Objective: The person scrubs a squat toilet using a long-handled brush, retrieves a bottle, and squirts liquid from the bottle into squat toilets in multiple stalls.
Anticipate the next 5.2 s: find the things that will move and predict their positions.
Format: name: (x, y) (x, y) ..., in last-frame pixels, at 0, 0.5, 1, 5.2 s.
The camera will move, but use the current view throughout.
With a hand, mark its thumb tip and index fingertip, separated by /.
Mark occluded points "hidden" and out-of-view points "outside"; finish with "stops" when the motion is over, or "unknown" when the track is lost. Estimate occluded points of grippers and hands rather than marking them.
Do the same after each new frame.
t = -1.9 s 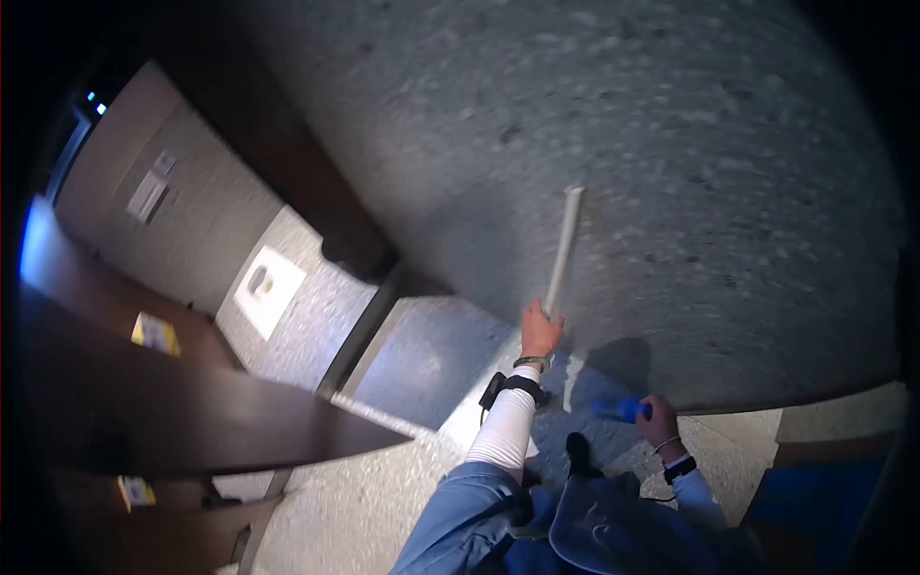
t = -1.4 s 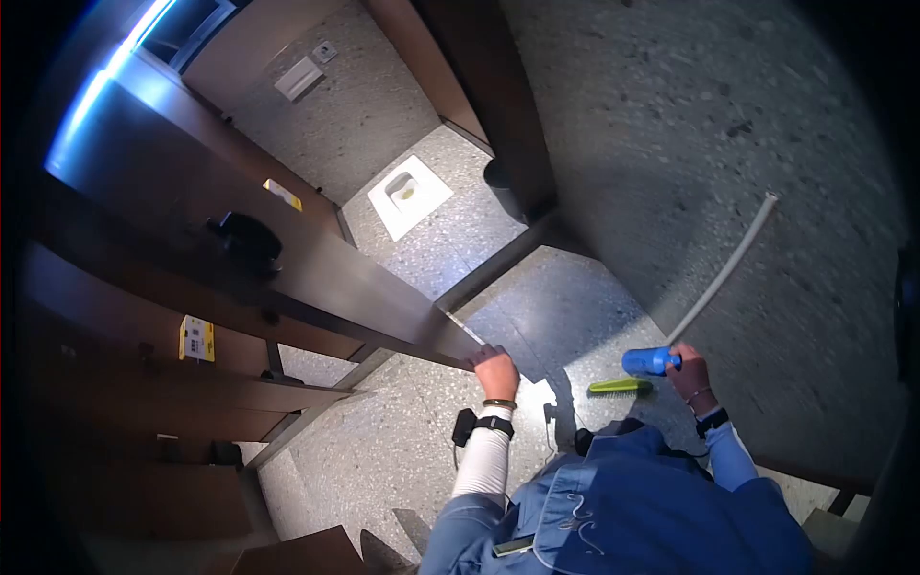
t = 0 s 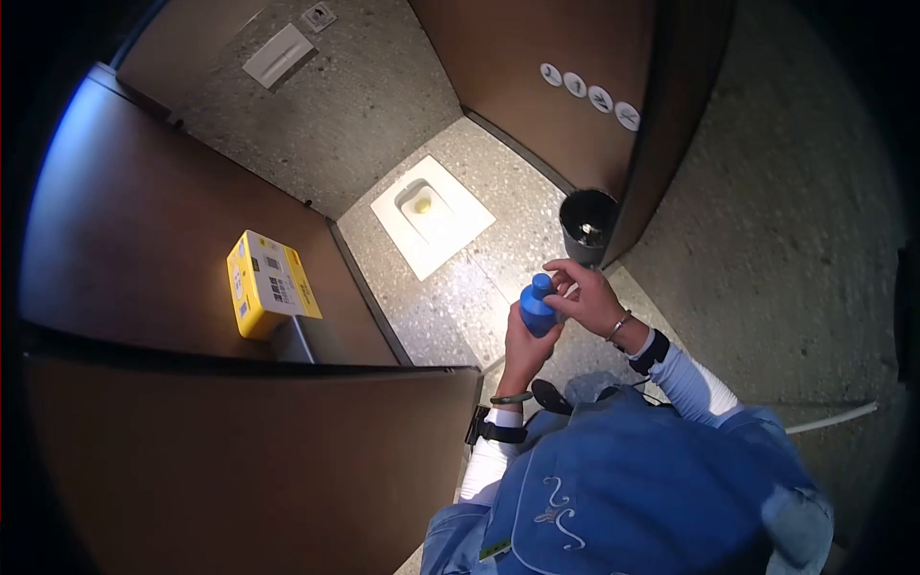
blue cleaner bottle: (538, 308) (477, 275) (471, 266) hidden
left hand: (562, 327)/(536, 301) (491, 296)/(469, 273) (486, 284)/(465, 260) unknown
right hand: (553, 300)/(551, 271) (490, 259)/(486, 243) (500, 250)/(505, 229) unknown

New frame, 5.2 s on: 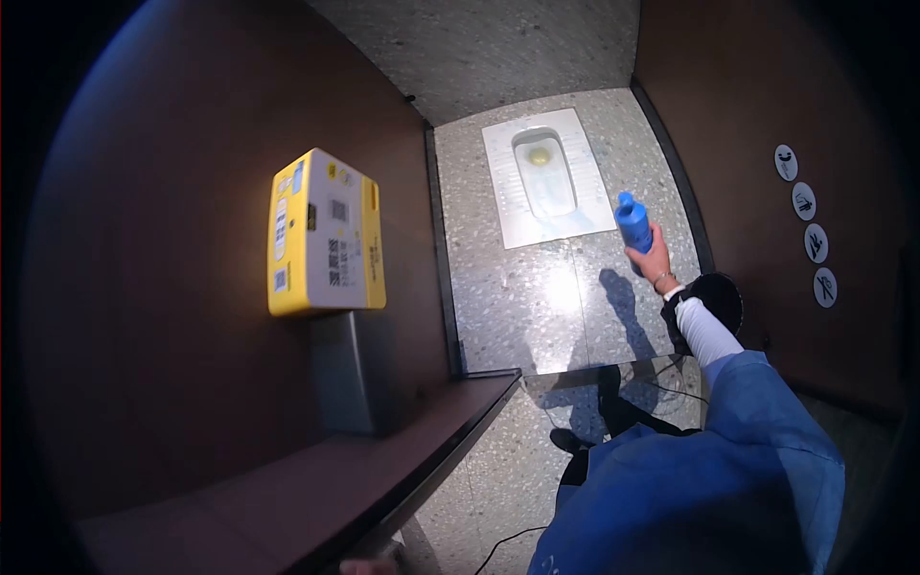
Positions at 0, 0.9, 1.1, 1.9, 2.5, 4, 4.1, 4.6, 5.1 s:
blue cleaner bottle: hidden outside outside (313, 559) (359, 544) (287, 318) (295, 298) (329, 276) (299, 273)
brown stall door: (316, 496) (316, 496) (316, 496) outside outside hidden hidden hidden hidden
brown stall door: hidden hidden (230, 554) (230, 554) (189, 521) (171, 430) stops

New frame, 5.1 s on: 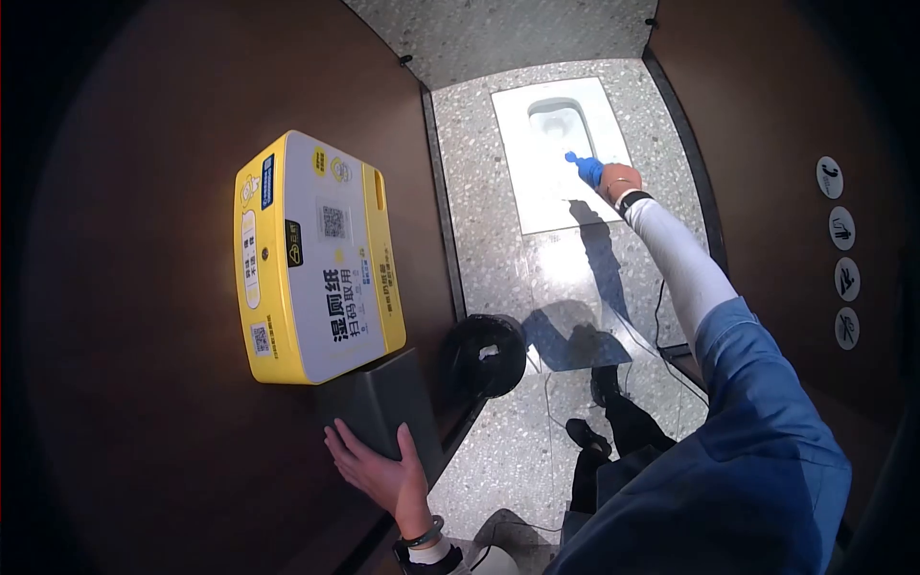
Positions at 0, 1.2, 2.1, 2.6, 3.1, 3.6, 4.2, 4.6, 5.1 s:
blue cleaner bottle: (594, 174) (591, 252) (515, 540) outside outside (293, 555) (263, 514) (241, 492) (226, 479)
brown stall door: outside outside outside outside (257, 553) (216, 540) (260, 562) outside outside
right hand: (603, 185)/(609, 186) (590, 271)/(608, 250) (533, 552)/(516, 528) outside (328, 545)/(311, 537) (287, 525)/(271, 520) (296, 500)/(299, 495) (320, 512)/(326, 511) (233, 495)/(225, 483)

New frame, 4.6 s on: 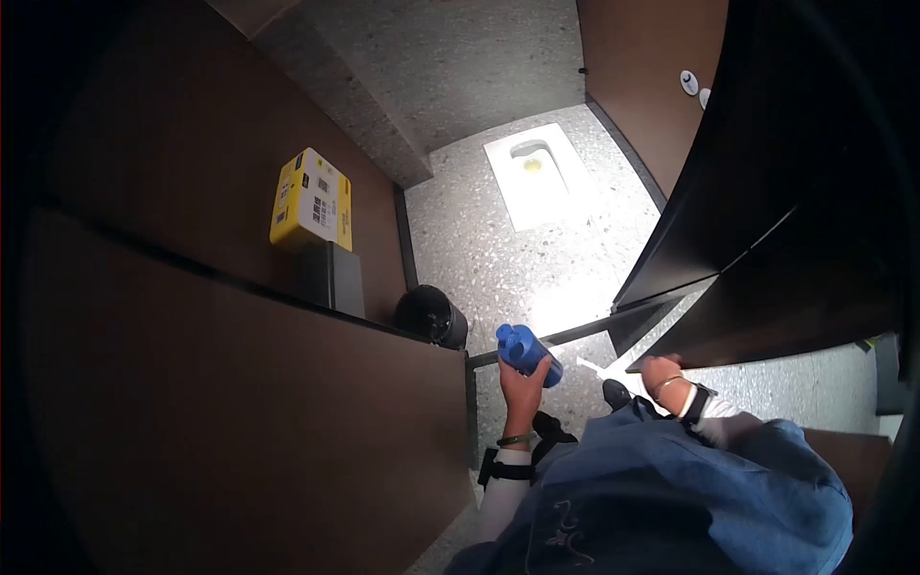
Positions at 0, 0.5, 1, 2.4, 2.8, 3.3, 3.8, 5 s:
blue cleaner bottle: (528, 355) (517, 314) (555, 180) (502, 140) (532, 167) (559, 117) (578, 141) (557, 166)
brown stall door: (805, 302) (767, 337) hidden hidden hidden hidden hidden hidden
left hand: (544, 356)/(509, 336) (534, 325)/(521, 305) (465, 285)/(466, 284) (438, 219)/(459, 216) (441, 220)/(463, 219) (444, 217)/(466, 216) (450, 218)/(471, 219) (448, 222)/(470, 222)
right hand: (646, 373)/(650, 372) (526, 347)/(534, 301) (545, 193)/(567, 176) (509, 140)/(511, 142) (537, 166)/(540, 167) (554, 115)/(558, 116) (573, 141)/(576, 141) (561, 168)/(567, 164)

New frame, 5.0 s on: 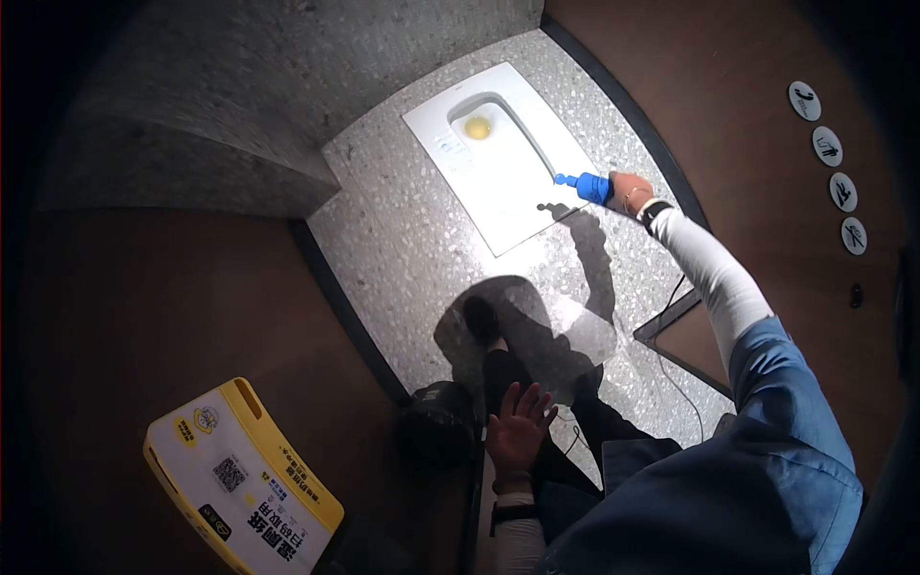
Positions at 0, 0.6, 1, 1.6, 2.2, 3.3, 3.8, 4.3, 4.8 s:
blue cleaner bottle: (598, 190) (593, 219) (583, 119) (549, 107) (552, 113) (561, 206) (576, 140) (564, 138) (539, 141)
left hand: (490, 416)/(517, 385) (496, 419)/(521, 388) (490, 421)/(516, 389) (479, 428)/(505, 394) (481, 429)/(504, 394) (469, 418)/(499, 387) unknown
right hand: (611, 198)/(615, 186) (597, 208)/(575, 217) (573, 123)/(578, 117) (541, 126)/(539, 115) (536, 133)/(537, 128) (553, 206)/(566, 195) (588, 135)/(585, 130) (553, 134)/(554, 133) (545, 133)/(546, 132)

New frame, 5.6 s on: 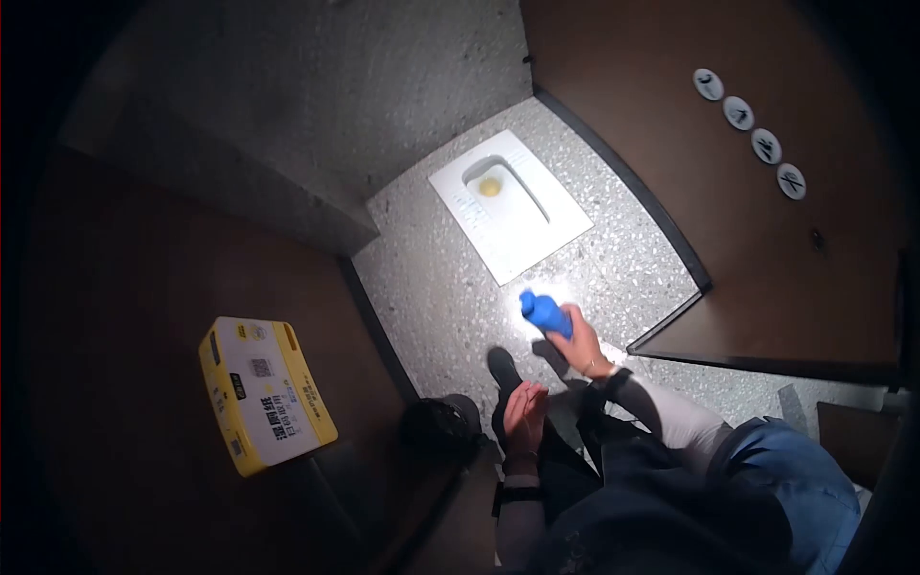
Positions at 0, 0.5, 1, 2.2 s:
blue cleaner bottle: (549, 316) (661, 436) (782, 475) (875, 408)
left hand: (522, 393)/(530, 383) (561, 445)/(566, 444) (670, 448)/(671, 451) (890, 321)/(890, 319)
right hand: (553, 331)/(564, 311) (668, 451)/(679, 433) (771, 483)/(786, 479) (873, 408)/(875, 413)

